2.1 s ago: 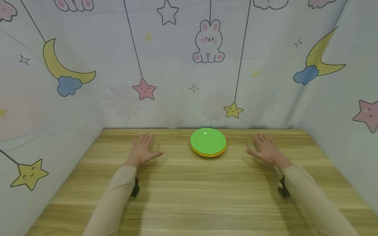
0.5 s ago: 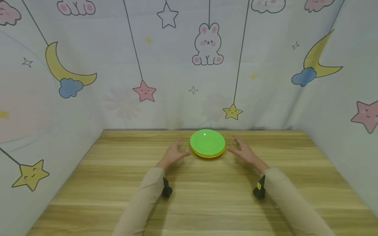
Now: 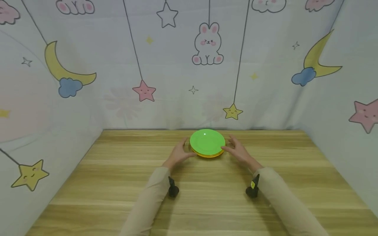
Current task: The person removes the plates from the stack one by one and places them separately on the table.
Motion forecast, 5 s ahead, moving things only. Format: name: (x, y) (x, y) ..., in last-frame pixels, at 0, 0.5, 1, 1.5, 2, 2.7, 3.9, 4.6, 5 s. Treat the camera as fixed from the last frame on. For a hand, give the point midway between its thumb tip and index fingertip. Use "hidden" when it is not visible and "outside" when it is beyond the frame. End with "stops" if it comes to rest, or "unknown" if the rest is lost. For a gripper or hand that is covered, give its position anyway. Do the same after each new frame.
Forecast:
green plate: (207, 142) (207, 142) (207, 142) (208, 142) (209, 142) (213, 143) (221, 143) (226, 144) (229, 147)
right hand: (222, 140) (219, 140) (217, 141) (217, 141) (220, 141) (225, 140) (233, 139) (240, 141) (243, 145)

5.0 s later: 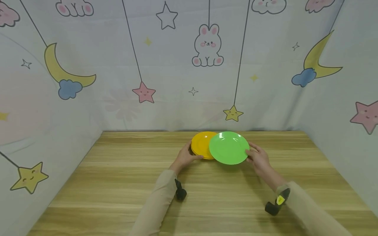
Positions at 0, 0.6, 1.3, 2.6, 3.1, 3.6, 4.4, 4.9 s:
green plate: (229, 148) (240, 152) (247, 158) (249, 162) stops
right hand: (244, 146) (253, 151) (261, 158) (261, 164) (261, 164) (261, 165) (259, 154) (242, 148)

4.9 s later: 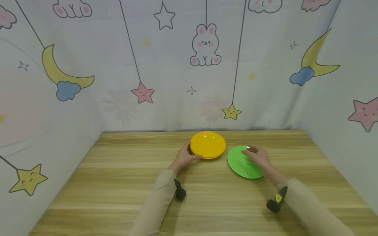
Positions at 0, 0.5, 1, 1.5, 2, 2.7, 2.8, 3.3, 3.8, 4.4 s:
right hand: (241, 147) (231, 144) (228, 142) (224, 141) (220, 143) (218, 144) (218, 145) (221, 144) (222, 144) (223, 143)

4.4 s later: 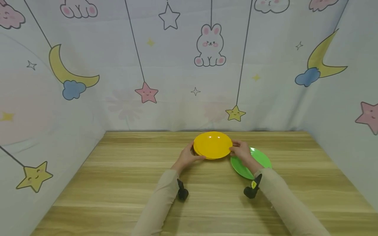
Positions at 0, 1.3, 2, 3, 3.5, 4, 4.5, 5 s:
yellow plate: (214, 145) (220, 145) (235, 145) (266, 153) (278, 155) (287, 159) (295, 162) (296, 165)
right hand: (227, 144) (234, 145) (249, 147) (279, 159) (290, 164) (300, 169) (308, 172) (308, 175)

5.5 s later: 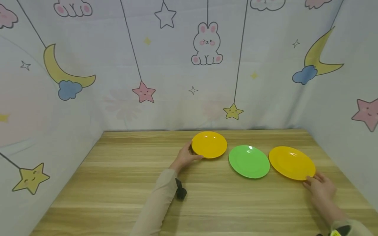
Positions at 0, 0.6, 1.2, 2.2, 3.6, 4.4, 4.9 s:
right hand: (306, 173) (307, 174) (308, 174) (279, 155) (231, 141) (222, 141) (219, 143)

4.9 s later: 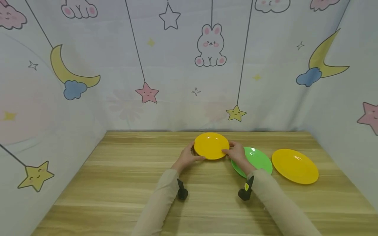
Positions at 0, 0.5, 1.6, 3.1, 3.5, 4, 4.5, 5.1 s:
yellow plate: (212, 146) (212, 146) (214, 146) (226, 150) (231, 153) (245, 156) (256, 165) (263, 177)
right hand: (221, 145) (221, 146) (225, 145) (239, 149) (244, 152) (258, 156) (271, 165) (278, 175)

